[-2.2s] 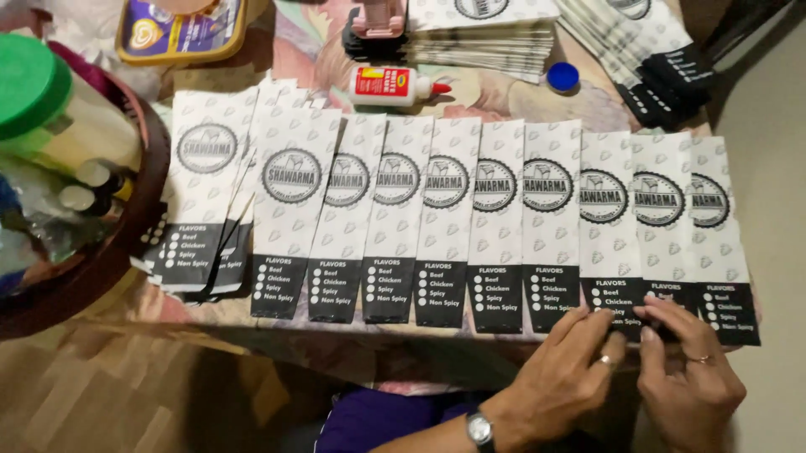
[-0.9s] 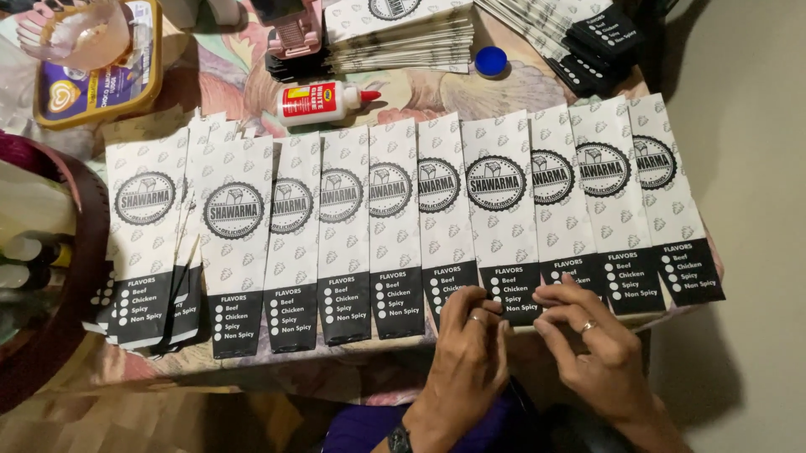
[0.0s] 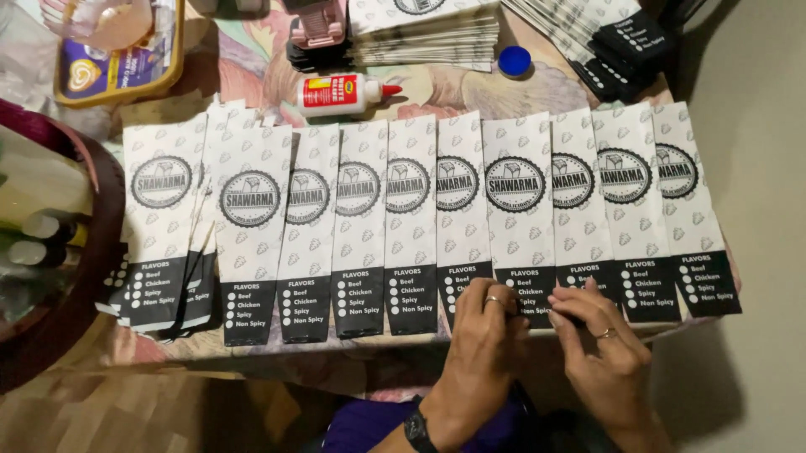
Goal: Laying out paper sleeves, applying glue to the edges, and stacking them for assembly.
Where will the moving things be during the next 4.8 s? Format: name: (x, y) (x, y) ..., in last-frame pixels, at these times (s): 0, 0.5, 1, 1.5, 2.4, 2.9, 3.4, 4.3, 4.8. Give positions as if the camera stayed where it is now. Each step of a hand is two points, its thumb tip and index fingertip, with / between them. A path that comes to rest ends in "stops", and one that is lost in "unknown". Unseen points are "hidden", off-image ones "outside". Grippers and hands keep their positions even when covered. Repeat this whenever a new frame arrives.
left hand: (518, 316)/(514, 307) (505, 344)/(514, 307) (440, 343)/(461, 314) (446, 339)/(456, 329) (449, 324)/(456, 309) (448, 321)/(458, 298) (464, 313)/(459, 304) (377, 348)/(390, 329) (380, 347)/(390, 328)
right hand: (552, 312)/(553, 303) (552, 311)/(550, 305) (491, 344)/(488, 308) (497, 344)/(497, 321) (490, 314)/(491, 304) (498, 310)/(490, 296) (493, 311)/(487, 297) (424, 352)/(416, 328) (436, 351)/(433, 336)

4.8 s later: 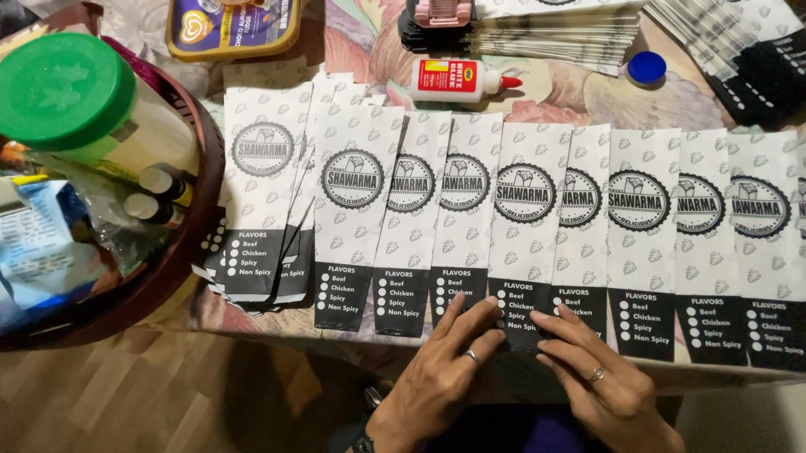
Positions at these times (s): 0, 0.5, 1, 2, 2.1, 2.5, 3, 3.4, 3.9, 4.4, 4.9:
left hand: (486, 351)/(498, 332) (496, 356)/(495, 343) (496, 336)/(495, 326) (471, 358)/(496, 329) (473, 350)/(494, 325) (496, 333)/(504, 323) (434, 352)/(448, 326) (436, 352)/(446, 328) (440, 340)/(442, 330) (445, 329)/(440, 323) (460, 325)/(444, 312)
right hand: (539, 362)/(540, 346) (535, 355)/(536, 345) (523, 337)/(531, 321) (529, 336)/(529, 322) (535, 338)/(530, 324) (545, 343)/(537, 331) (475, 353)/(472, 322) (482, 357)/(481, 335) (483, 346)/(482, 341) (469, 329)/(473, 313) (476, 330)/(471, 319)

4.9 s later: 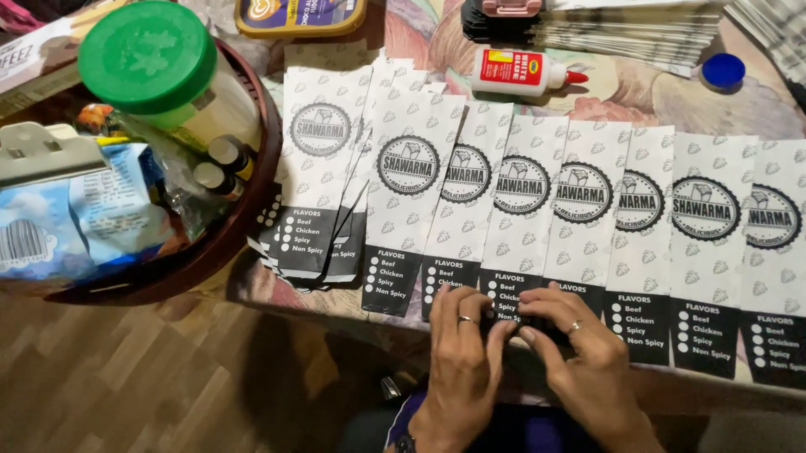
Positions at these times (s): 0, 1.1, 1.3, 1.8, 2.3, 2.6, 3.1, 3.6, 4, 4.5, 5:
left hand: (509, 320)/(494, 305) (422, 332)/(439, 315) (429, 336)/(439, 321) (439, 322)/(436, 319) (428, 318)/(429, 307) (451, 319)/(431, 305) (429, 317)/(426, 307) (437, 315)/(429, 303) (381, 340)/(384, 314) (358, 338)/(380, 304) (373, 330)/(377, 316)
right hand: (524, 327)/(521, 315) (473, 348)/(469, 324) (477, 352)/(474, 330) (472, 333)/(472, 329) (462, 323)/(464, 310) (474, 324)/(472, 316) (466, 318)/(464, 304) (470, 322)/(467, 302) (479, 329)/(464, 304) (407, 339)/(406, 318) (412, 332)/(413, 326)

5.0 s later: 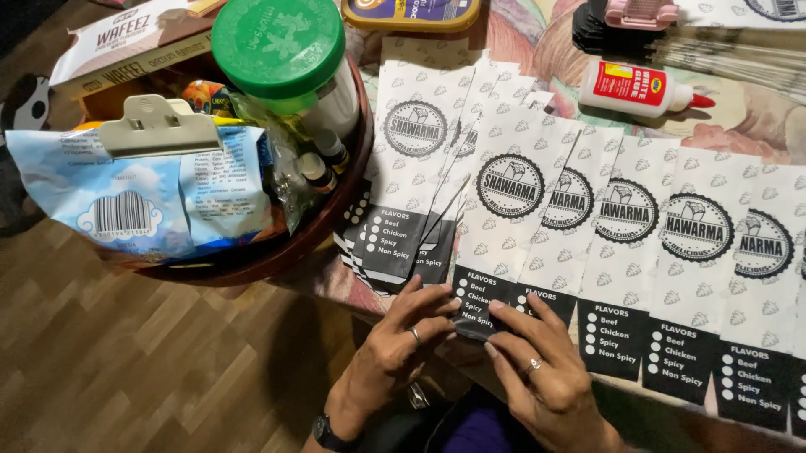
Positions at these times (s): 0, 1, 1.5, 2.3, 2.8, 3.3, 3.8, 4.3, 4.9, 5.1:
bunch of black-and-white shawarma paper sleeves: (753, 287) (753, 287) (753, 287) (753, 287) (753, 287) (753, 287) (753, 287) (743, 284) (684, 267) (685, 273)
left hand: (449, 339)/(454, 325) (470, 313)/(450, 293) (455, 315)/(443, 296) (486, 311)/(490, 258) (614, 383)/(630, 360) (625, 420)/(636, 401) (589, 423)/(600, 404) (527, 245)/(494, 184) (673, 274)/(604, 205) (647, 251)/(573, 194)
right hand: (488, 347)/(491, 341) (486, 323)/(485, 309) (472, 326)/(485, 313) (755, 355)/(743, 351) outside outside/(756, 432) outside outside (748, 321)/(805, 266) (776, 310)/outside

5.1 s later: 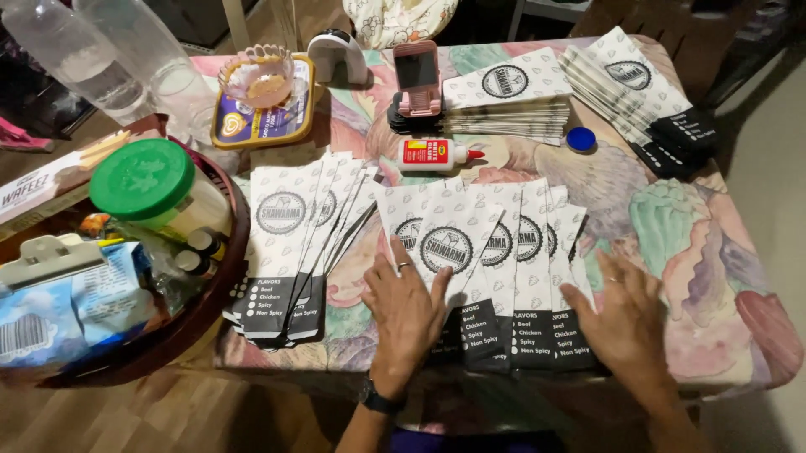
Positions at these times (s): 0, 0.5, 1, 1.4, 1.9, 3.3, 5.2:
bunch of black-and-white shawarma paper sleeves: (491, 277) (502, 287) (498, 296) (484, 285) (485, 273) (474, 294) (490, 314)
left hand: (455, 267)/(399, 237) (498, 325)/(452, 241) (497, 321)/(455, 271) (443, 318)/(420, 270) (476, 335)/(441, 276) (477, 305)/(460, 284) (394, 371)/(389, 337)
right hand: (560, 288)/(595, 250) (511, 287)/(540, 219) (514, 286)/(542, 245) (544, 279)/(561, 244) (522, 293)/(553, 254) (554, 307)/(540, 280) (605, 349)/(594, 298)

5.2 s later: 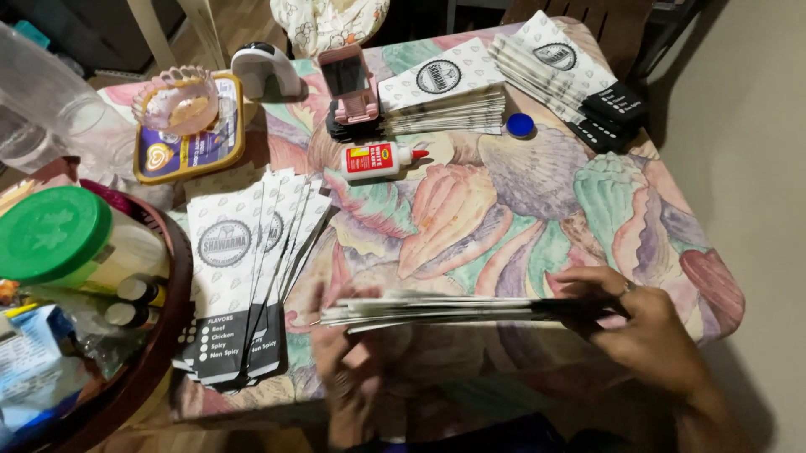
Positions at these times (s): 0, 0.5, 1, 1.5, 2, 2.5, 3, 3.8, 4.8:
bunch of black-and-white shawarma paper sleeves: (463, 311) (478, 317) (476, 320) stops
left hand: (379, 383)/(368, 350) (401, 332)/(367, 280) (418, 337)/(377, 285) (424, 348)/(380, 290) (415, 352)/(378, 299) (416, 353)/(384, 300) (420, 356)/(384, 300) (413, 361)/(384, 306) (413, 352)/(383, 304)
right hand: (574, 328)/(555, 281) (580, 331)/(585, 295) (579, 332)/(610, 279) (578, 362)/(603, 328) (572, 359)/(602, 309) (600, 326)/(599, 304) (593, 323)/(598, 301) (614, 320)/(595, 303) (613, 307)/(616, 302)

